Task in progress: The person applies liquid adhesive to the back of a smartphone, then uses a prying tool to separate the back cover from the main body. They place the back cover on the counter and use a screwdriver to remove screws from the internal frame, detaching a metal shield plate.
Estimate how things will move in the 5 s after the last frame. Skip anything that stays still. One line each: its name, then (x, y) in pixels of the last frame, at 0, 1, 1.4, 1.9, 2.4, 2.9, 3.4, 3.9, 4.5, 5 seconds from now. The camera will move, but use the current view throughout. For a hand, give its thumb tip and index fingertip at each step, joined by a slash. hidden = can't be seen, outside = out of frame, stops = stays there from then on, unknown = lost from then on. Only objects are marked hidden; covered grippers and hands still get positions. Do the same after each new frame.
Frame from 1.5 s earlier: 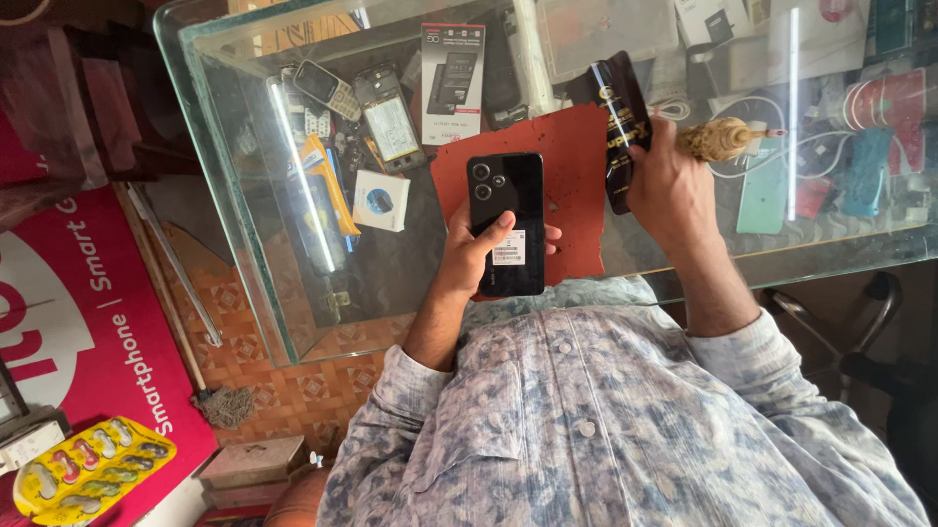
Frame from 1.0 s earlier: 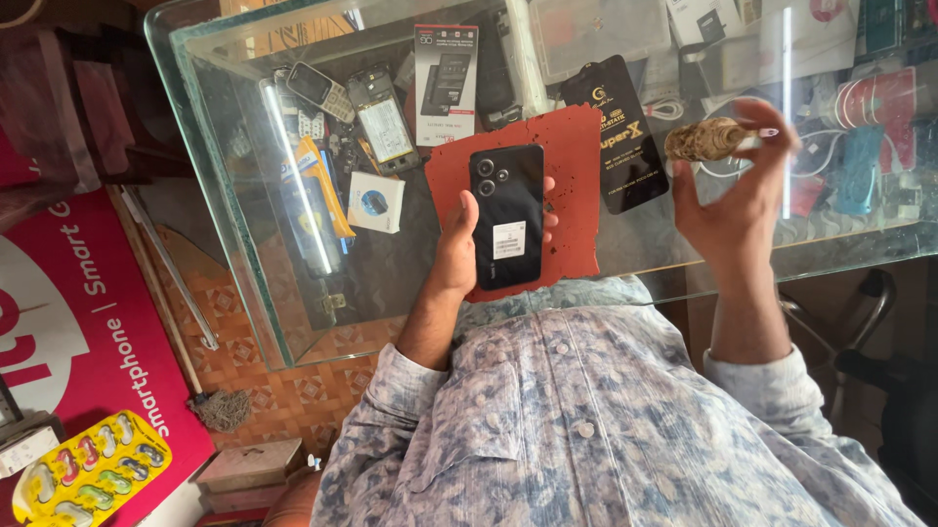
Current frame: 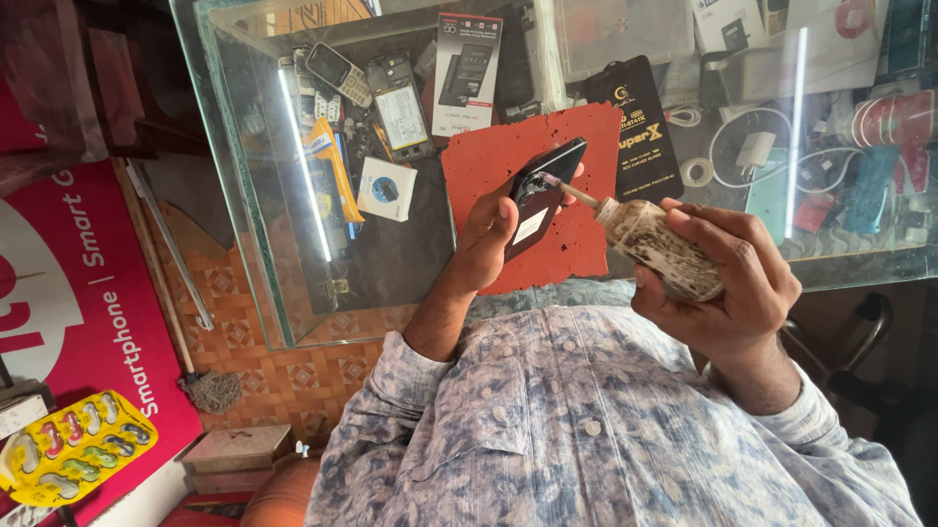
black smartphone: (539, 198) (538, 200) (534, 201) (522, 200) (515, 199) (506, 193) (516, 192) (536, 202) (535, 199) (526, 191)
stained squeeze bottle with nozzle: (660, 247) (684, 229) (684, 226) (666, 233) (659, 238) (630, 263) (639, 259) (625, 249) (606, 258) (586, 270)
left hand: (506, 201)/(560, 166) (502, 206)/(560, 175) (495, 207)/(546, 170) (476, 199)/(529, 175) (470, 190)/(518, 173) (457, 185)/(510, 162) (462, 172)/(528, 129) (497, 183)/(545, 154) (489, 180)/(547, 158) (480, 167)/(536, 145)
right hand: (642, 257)/(680, 214) (661, 238)/(705, 196) (661, 231)/(705, 194) (645, 241)/(683, 201) (638, 246)/(670, 206) (616, 275)/(635, 233) (618, 273)/(650, 228) (606, 260)/(641, 217) (593, 270)/(617, 226) (581, 290)/(589, 243)

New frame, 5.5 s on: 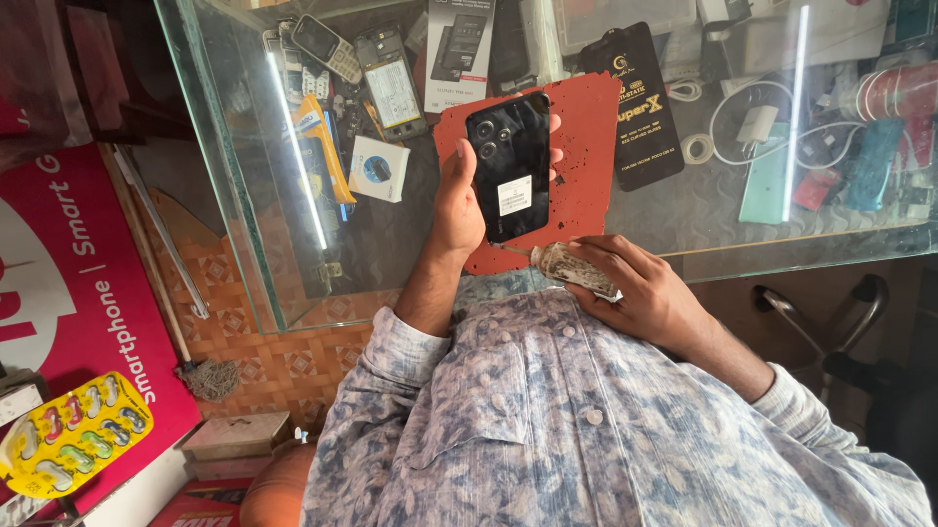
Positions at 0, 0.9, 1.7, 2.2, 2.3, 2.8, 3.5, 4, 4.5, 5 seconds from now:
black smartphone: (510, 167) (498, 160) (502, 163) (481, 175) (459, 185) (326, 279) (560, 267) (591, 274) (605, 263) (599, 260)
stained squeeze bottle with nozzle: (577, 269) (651, 241) (789, 80) (812, 72) stops
thin black plastic card with gold lettering: (635, 107) (635, 107) (635, 107) (635, 107) (620, 130) (537, 279) (798, 95) (846, 102) outside outside
left hand: (459, 138)/(518, 107) (436, 128)/(505, 98) (438, 125)/(509, 98) (414, 143)/(480, 112) (390, 157)/(455, 121) (247, 282)/(298, 226) (537, 263)/(554, 162) (575, 296)/(583, 206) (594, 302)/(597, 207) (589, 297)/(594, 204)
right hand: (572, 292)/(572, 244) (632, 273)/(643, 228) (727, 111)/(805, 78) (609, 234)/(625, 181) (590, 246)/(606, 190) (561, 279)/(548, 266) (748, 177)/(721, 162) (762, 182)/(749, 146) (738, 214)/(737, 189) (719, 210)/(719, 186)

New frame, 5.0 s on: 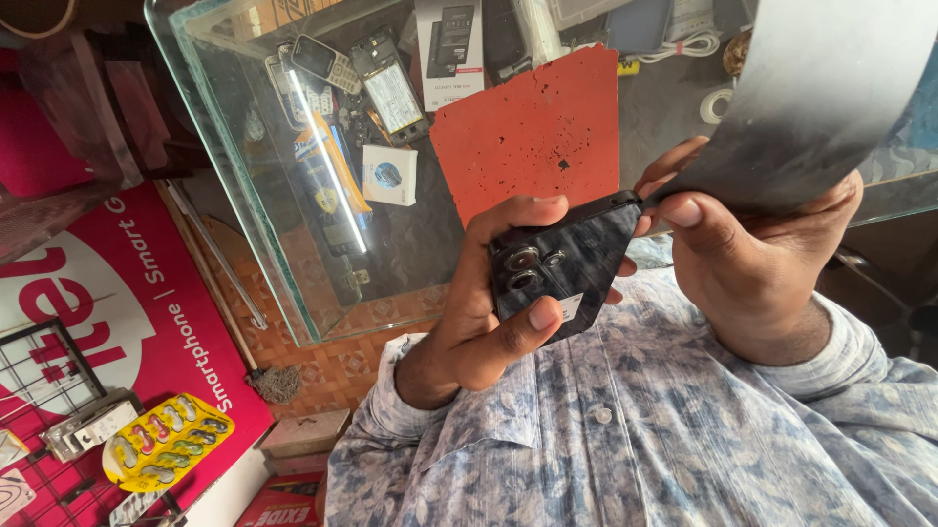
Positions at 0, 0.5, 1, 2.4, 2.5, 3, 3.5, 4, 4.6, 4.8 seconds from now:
black smartphone: (560, 268) (558, 264) (558, 257) (551, 234) (550, 228) (534, 168) (528, 140) (517, 144) (510, 154) (510, 151)
thin black plastic card with gold lettering: (813, 102) (826, 134) (814, 127) (705, 73) (696, 69) (635, 67) (613, 102) (601, 57) (587, 59) (554, 126)
left hand: (551, 307)/(551, 210) (554, 303)/(543, 208) (556, 295)/(544, 205) (539, 214)/(543, 143) (529, 209)/(532, 133) (515, 156)/(501, 113) (520, 133)/(475, 93) (512, 133)/(506, 109) (514, 120)/(492, 119) (497, 112)/(475, 106)
right hand: (679, 204)/(681, 176) (680, 197)/(698, 171) (661, 183)/(687, 165) (624, 149)/(638, 140) (626, 150)/(639, 137) (582, 153)/(588, 121) (578, 131)/(581, 113) (550, 142)/(547, 121) (539, 151)/(537, 131) (540, 153)/(535, 124)

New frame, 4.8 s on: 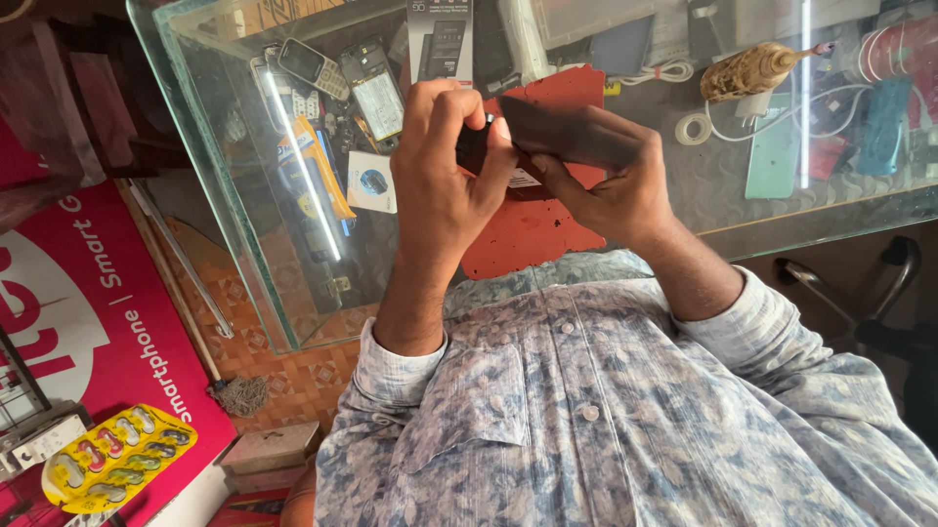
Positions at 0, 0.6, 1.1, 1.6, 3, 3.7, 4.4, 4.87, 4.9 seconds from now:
black smartphone: (513, 158) (496, 155) (487, 150) (482, 157) (484, 167) (492, 178) (492, 178) (507, 178) (506, 178)
thin black plastic card with gold lettering: (569, 133) (545, 157) (562, 200) (547, 190) (537, 202) (715, 133) (670, 246) (665, 136) (648, 162)
left hand: (501, 119)/(480, 113) (474, 111)/(448, 118) (458, 106)/(433, 115) (437, 113)/(415, 124) (433, 133)/(412, 143) (427, 139)/(409, 154) (431, 140)/(413, 156) (485, 161)/(455, 174) (488, 162)/(458, 174)
right hand: (539, 161)/(535, 132) (550, 172)/(553, 157) (566, 199)/(569, 171) (572, 204)/(568, 182) (577, 200)/(564, 176) (602, 185)/(608, 178) (588, 195)/(596, 183) (541, 188)/(549, 175) (538, 187)/(546, 175)

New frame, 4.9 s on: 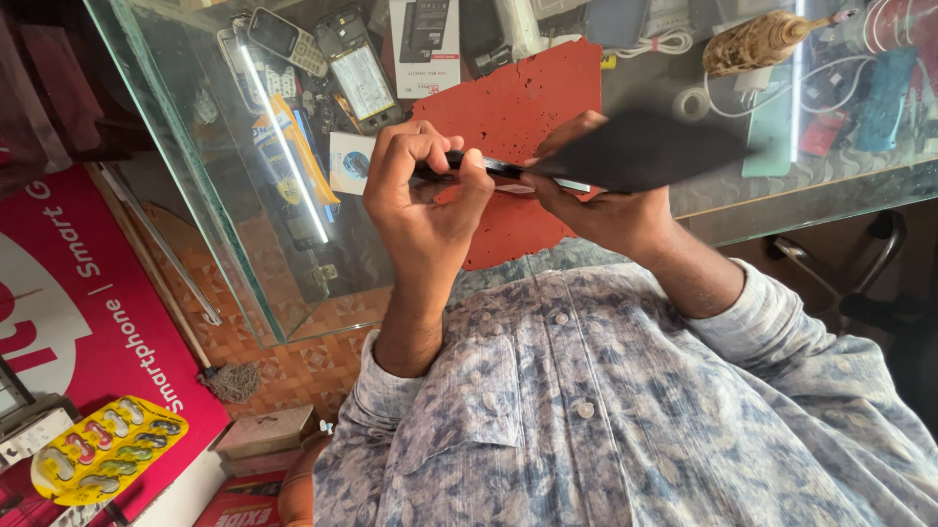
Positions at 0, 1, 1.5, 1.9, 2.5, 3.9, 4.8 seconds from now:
black smartphone: (494, 171) (484, 168) (481, 172) (482, 176) (479, 175) (475, 181) (499, 146)
thin black plastic card with gold lettering: (642, 152) (595, 237) (664, 188) (666, 207) (647, 225) (597, 257) (646, 115)
left hand: (475, 155)/(443, 168) (441, 138)/(416, 148) (413, 139)/(393, 151) (410, 147)/(391, 157) (407, 148)/(389, 157) (408, 168)/(404, 160) (562, 137)/(571, 123)
right hand: (528, 180)/(536, 167) (569, 203)/(574, 176) (573, 184)/(575, 177) (577, 195)/(577, 185) (568, 198)/(575, 182) (570, 197)/(568, 172) (590, 137)/(597, 124)

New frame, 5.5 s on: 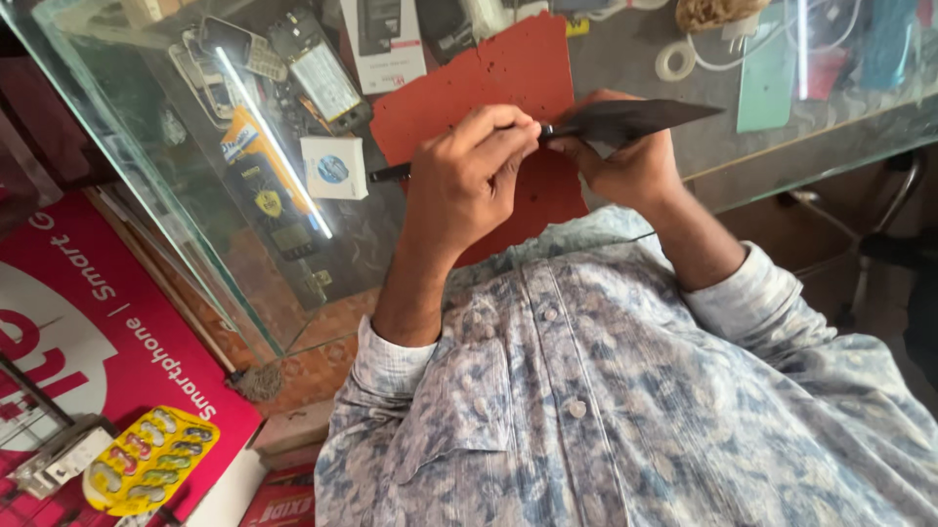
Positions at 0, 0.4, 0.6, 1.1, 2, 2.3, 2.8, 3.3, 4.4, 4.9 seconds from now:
black smartphone: (462, 152) (463, 158) (463, 156) (480, 159) (433, 168) (433, 165) (441, 174) (439, 177) (437, 165) (436, 136)
thin black plastic card with gold lettering: (630, 119) (599, 153) (592, 126) (492, 159) (609, 95) (577, 197) (564, 200) (574, 197) (543, 107) (517, 126)
left hand: (533, 150)/(533, 138) (546, 165)/(526, 140) (541, 166)/(513, 141) (550, 185)/(456, 149) (455, 156)/(399, 155) (422, 144)/(403, 152) (428, 187)/(415, 163) (431, 192)/(419, 171) (439, 212)/(420, 138) (452, 210)/(416, 108)
right hand: (553, 145)/(559, 131) (569, 151)/(564, 140) (557, 155)/(551, 124) (533, 172)/(538, 157) (506, 170)/(503, 140) (512, 181)/(514, 167) (511, 193)/(520, 181) (514, 190)/(522, 183) (545, 174)/(587, 109) (514, 192)/(505, 156)

